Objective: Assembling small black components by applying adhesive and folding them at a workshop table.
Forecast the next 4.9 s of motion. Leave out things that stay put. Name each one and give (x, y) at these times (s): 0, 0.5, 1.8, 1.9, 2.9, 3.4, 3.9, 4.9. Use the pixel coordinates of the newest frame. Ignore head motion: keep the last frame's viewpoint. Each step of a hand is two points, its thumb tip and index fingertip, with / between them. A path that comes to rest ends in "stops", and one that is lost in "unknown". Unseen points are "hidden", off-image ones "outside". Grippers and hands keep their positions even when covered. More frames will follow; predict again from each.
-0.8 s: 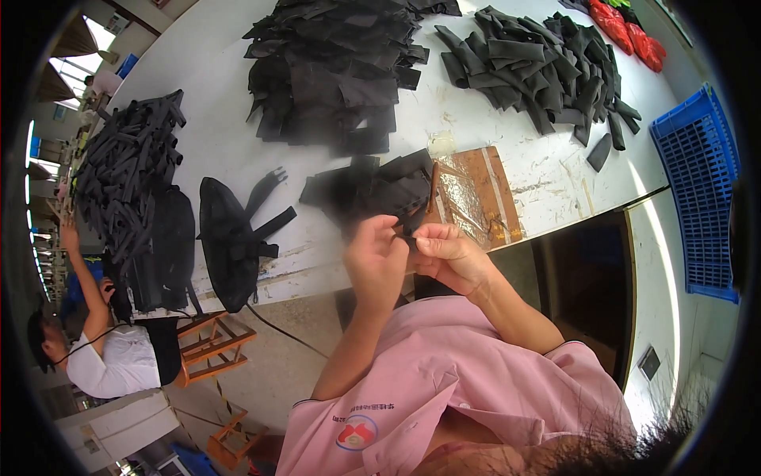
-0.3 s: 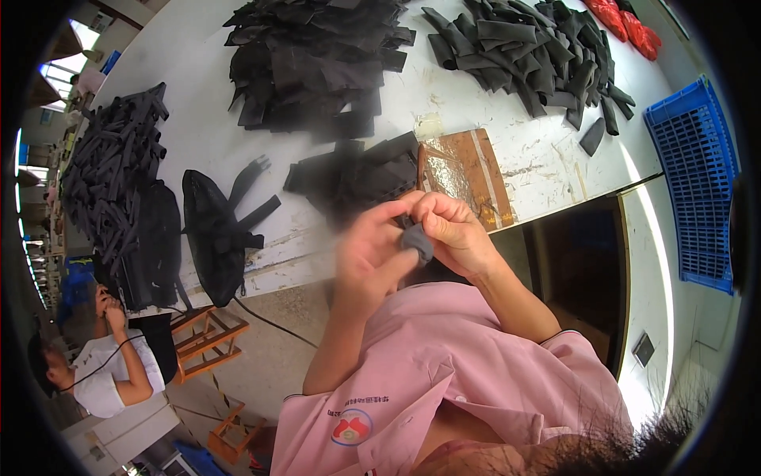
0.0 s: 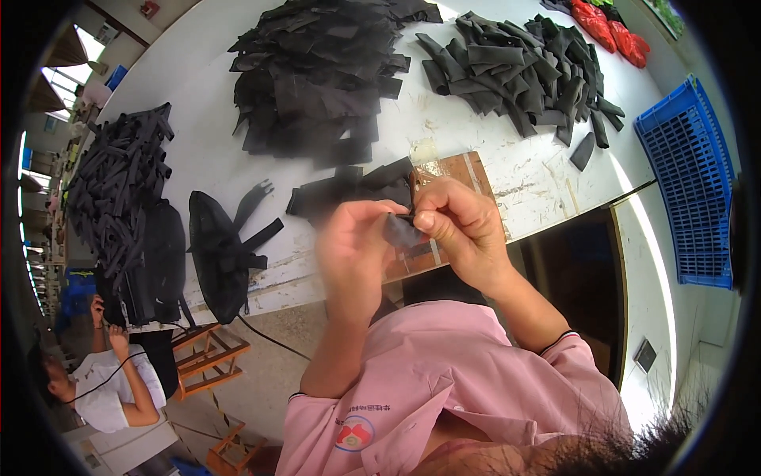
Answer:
small black fabric sleeve: (403, 231) (382, 224) (400, 202) (402, 196) (411, 197) (415, 194) (419, 189) (399, 199)
left hand: (383, 213)/(383, 211) (339, 183)/(374, 162) (380, 199)/(394, 173) (389, 200)/(398, 179) (412, 199)/(410, 178) (419, 193)/(434, 189) (420, 183)/(422, 179) (387, 179)/(394, 167)
right hand: (419, 218)/(425, 219) (408, 163)/(413, 183) (411, 182)/(414, 201) (407, 182)/(409, 199) (414, 216)/(431, 207) (411, 219)/(417, 214) (410, 216)/(425, 213) (407, 219)/(434, 206)

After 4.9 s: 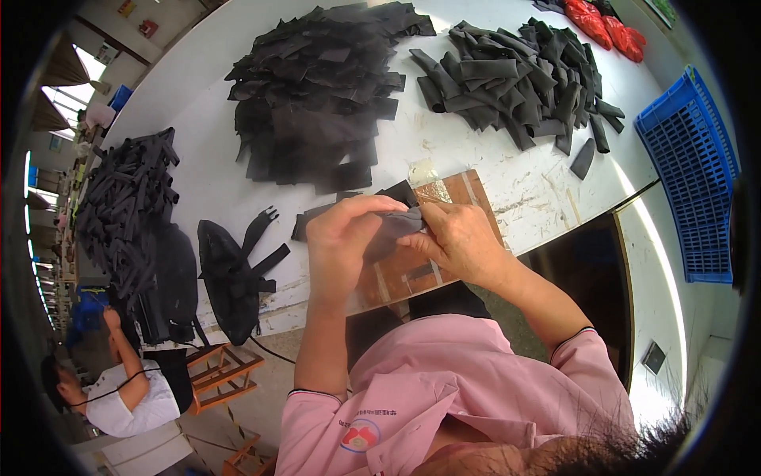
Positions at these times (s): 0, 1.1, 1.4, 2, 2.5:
small black fabric sleeve: (395, 230) (395, 207) hidden hidden hidden
left hand: (381, 215)/(387, 202) (377, 209)/(375, 201) (371, 228)/(364, 223) (347, 261)/(340, 258) (362, 281)/(355, 272)
right hand: (404, 247)/(431, 232) (401, 233)/(430, 232) (462, 152)/(453, 166) (366, 255)/(362, 266) (369, 246)/(364, 259)

